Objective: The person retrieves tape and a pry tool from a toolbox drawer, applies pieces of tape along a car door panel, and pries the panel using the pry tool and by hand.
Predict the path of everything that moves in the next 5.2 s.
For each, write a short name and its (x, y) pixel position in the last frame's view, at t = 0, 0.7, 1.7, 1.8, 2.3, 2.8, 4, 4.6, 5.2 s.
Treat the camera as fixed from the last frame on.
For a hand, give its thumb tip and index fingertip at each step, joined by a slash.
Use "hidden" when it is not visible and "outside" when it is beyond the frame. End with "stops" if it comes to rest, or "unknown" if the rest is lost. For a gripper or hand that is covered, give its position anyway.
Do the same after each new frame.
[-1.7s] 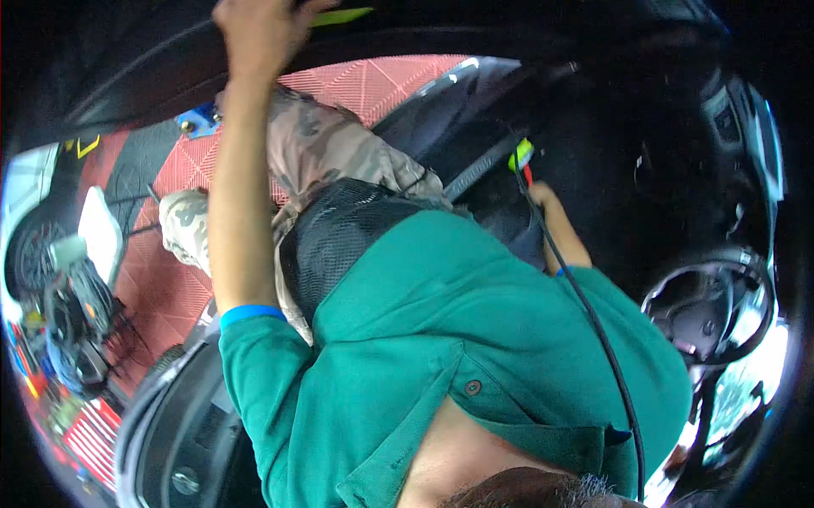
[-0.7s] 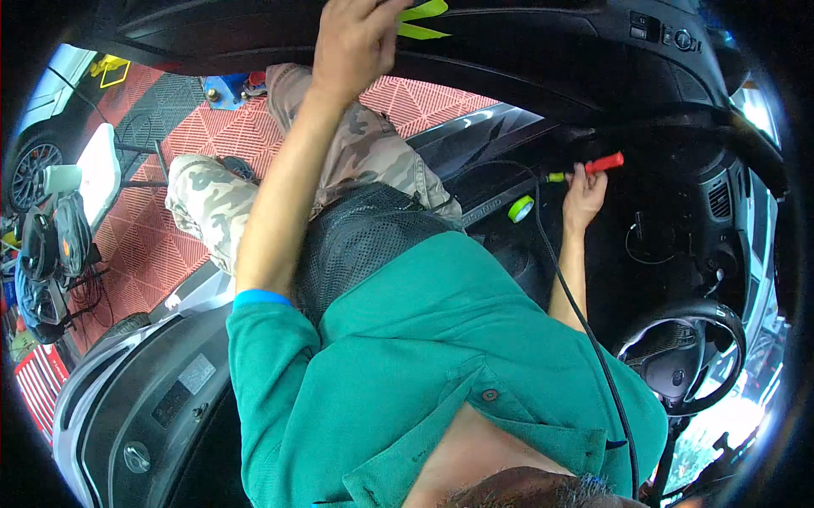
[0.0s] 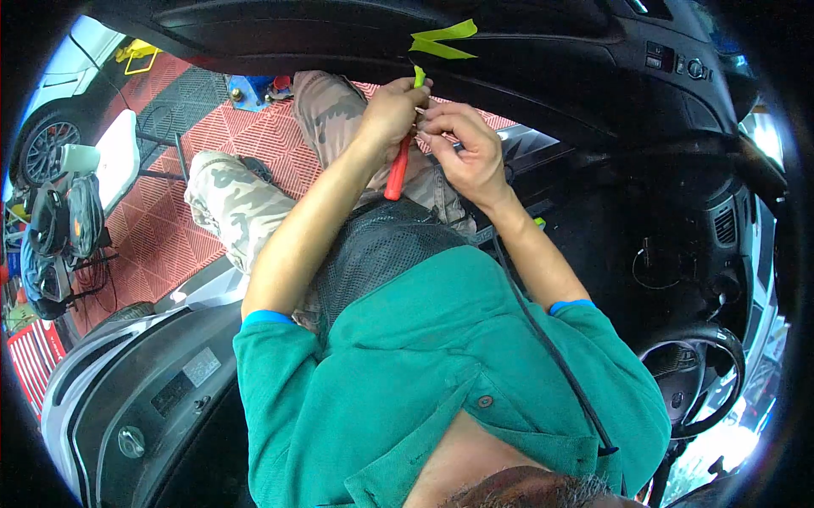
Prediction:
red-handled pry tool with taped tip: (407, 137) (416, 125) (412, 109) (414, 108) (417, 105) (444, 108) (449, 94) (453, 106) (460, 104)
left hand: (427, 85)/(436, 85) (436, 84)/(431, 67) (435, 71)/(429, 52) (437, 69)/(431, 51) (437, 64)/(429, 54) (449, 58)/(445, 61) (450, 53)/(443, 59) (449, 59)/(442, 63) (459, 54)/(456, 65)
right hand: (432, 135)/(432, 125) (412, 138)/(408, 118) (408, 114)/(399, 104) (409, 111)/(399, 100) (416, 102)/(400, 102) (444, 112)/(433, 120) (443, 99)/(436, 110) (451, 109)/(443, 120) (461, 98)/(449, 110)

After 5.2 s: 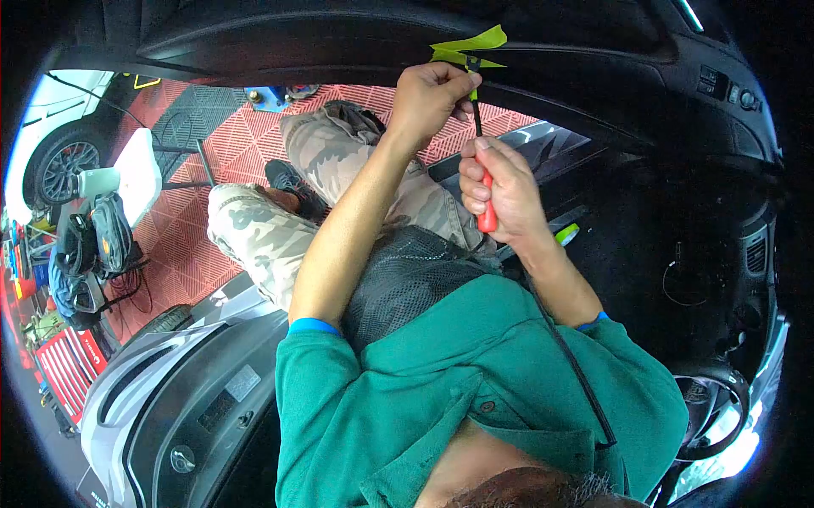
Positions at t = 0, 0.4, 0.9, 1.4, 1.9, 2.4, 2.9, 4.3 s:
red-handled pry tool with taped tip: (481, 142) (459, 128) (457, 122) (480, 138) (460, 125) (467, 135) (473, 134) (474, 124)
left hand: (479, 77)/(475, 89) (469, 73)/(464, 75) (469, 71)/(460, 70) (471, 62)/(469, 68) stops
right hand: (481, 139)/(468, 155) (456, 133)/(449, 145) (452, 125)/(446, 134) (478, 136)/(469, 152) (450, 130)/(447, 142) (460, 136)/(452, 149) (467, 129)/(460, 144) (462, 126)/(458, 138)

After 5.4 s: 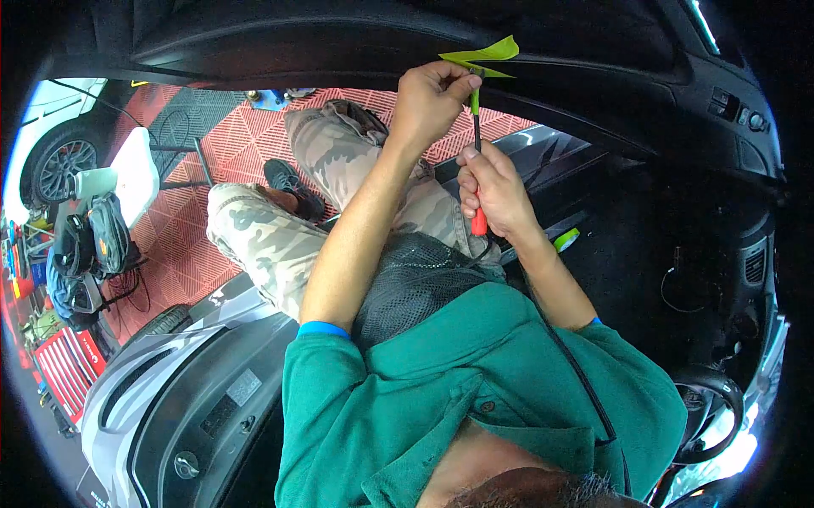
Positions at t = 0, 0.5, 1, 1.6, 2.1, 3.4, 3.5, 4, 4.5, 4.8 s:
red-handled pry tool with taped tip: (478, 150) (474, 147) (461, 137) (457, 133) (456, 130) (486, 135) (490, 134) (502, 137) (485, 124) (488, 129)
left hand: (478, 80)/(470, 84) (476, 76)/(471, 82) (446, 55)/(441, 52) (456, 42)/(468, 7) (455, 41)/(464, 8) (470, 46)/(468, 7) (472, 46)/(469, 5) (471, 45)/(467, 5) stops
right hand: (467, 149)/(462, 165) (466, 143)/(459, 162) (456, 130)/(444, 149) (451, 124)/(439, 141) (449, 120)/(437, 136) (480, 132)/(471, 149) (484, 132)/(475, 148) (498, 132)/(485, 148) (476, 119)/(465, 134) (482, 125)/(469, 139)

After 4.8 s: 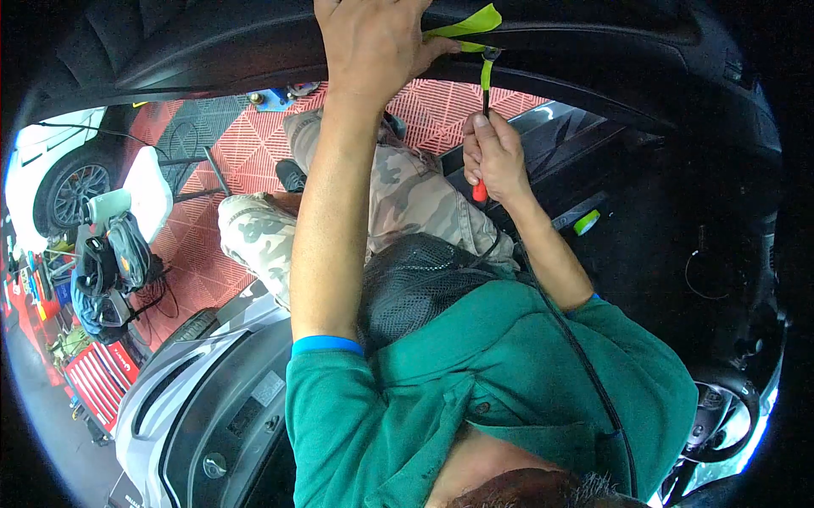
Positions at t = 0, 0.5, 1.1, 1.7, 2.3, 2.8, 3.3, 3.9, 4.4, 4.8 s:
red-handled pry tool with taped tip: (485, 119) (503, 149) (488, 176) (427, 195) (364, 240) (336, 236) (316, 246) (322, 238) (333, 232) (324, 234)
left hand: (443, 29)/outside (414, 28)/outside (391, 59)/(389, 31) (404, 80)/(392, 42) (376, 101)/(366, 85) (388, 85)/(381, 68) (367, 84)/(360, 73) (365, 86)/(367, 73) (357, 88)/(365, 69) (361, 81)/(367, 66)
right hand: (478, 116)/(465, 132) (497, 154)/(484, 156) (488, 222)/(485, 160) (420, 265)/(424, 178) (355, 300)/(340, 249) (298, 279)/(317, 268) (270, 304)/(305, 272) (265, 277)/(301, 256) (287, 280)/(318, 260) (281, 282)/(310, 265)

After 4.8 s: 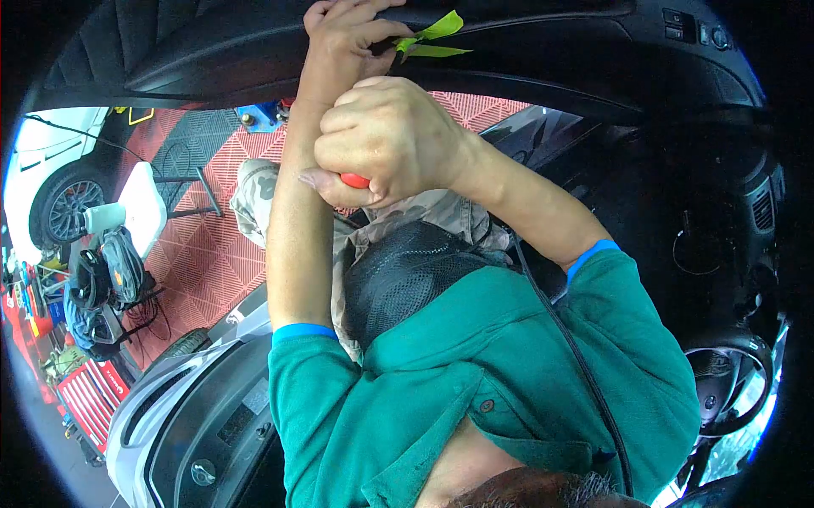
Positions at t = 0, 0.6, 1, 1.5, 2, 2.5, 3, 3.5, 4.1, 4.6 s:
red-handled pry tool with taped tip: (373, 130) (386, 114) (379, 103) (469, 67) (498, 44) (497, 75) (480, 59) (440, 54) (417, 50) (429, 15)
left hand: (392, 45)/(401, 31) (395, 40)/(410, 29) (397, 38)/(402, 30) (416, 36)/(397, 31) (405, 27)/(397, 26) (401, 18)/(401, 21) (403, 20)/(401, 22) (405, 21)/(401, 22) (410, 16)/(408, 23) (412, 18)/(410, 22)
right hand: (316, 184)/(353, 163) (317, 159)/(358, 137) (313, 134)/(352, 120) (476, 105)/(472, 69) (534, 73)/(524, 35) (528, 110)/(511, 65) (511, 85)/(500, 44) (461, 69)/(455, 39) (424, 57)/(434, 41) (430, 11)/outside

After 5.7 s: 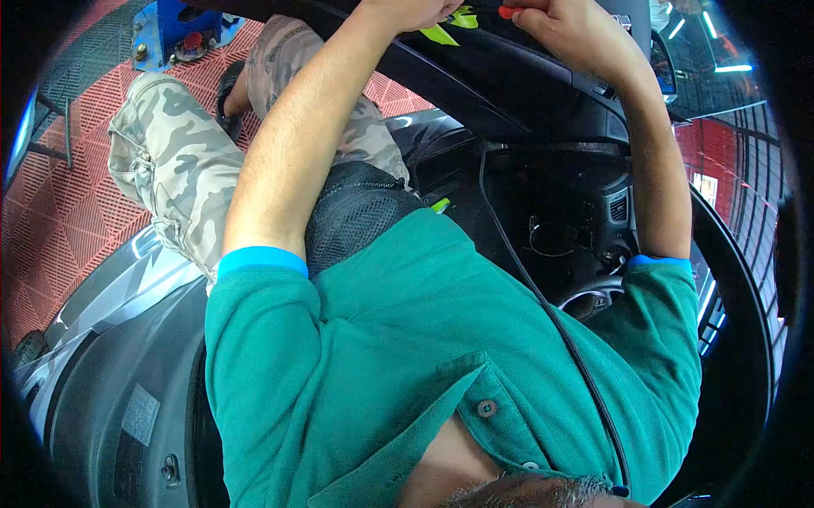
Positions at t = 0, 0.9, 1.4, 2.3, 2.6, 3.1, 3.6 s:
red-handled pry tool with taped tip: (506, 13) (497, 60) (548, 70) (514, 52) (497, 44) (508, 26) (516, 42)
left hand: (450, 3)/(437, 2) (449, 6)/(441, 6) (438, 25)/(428, 22) (428, 24)/(422, 15) (461, 10)/(475, 1) (447, 16)/(455, 9) (457, 18)/(461, 12)
right hand: (522, 12)/(520, 15) (518, 60)/(507, 53) (566, 86)/(558, 69) (527, 67)/(523, 54) (505, 60)/(502, 42) (529, 20)/(518, 21) (530, 49)/(515, 28)

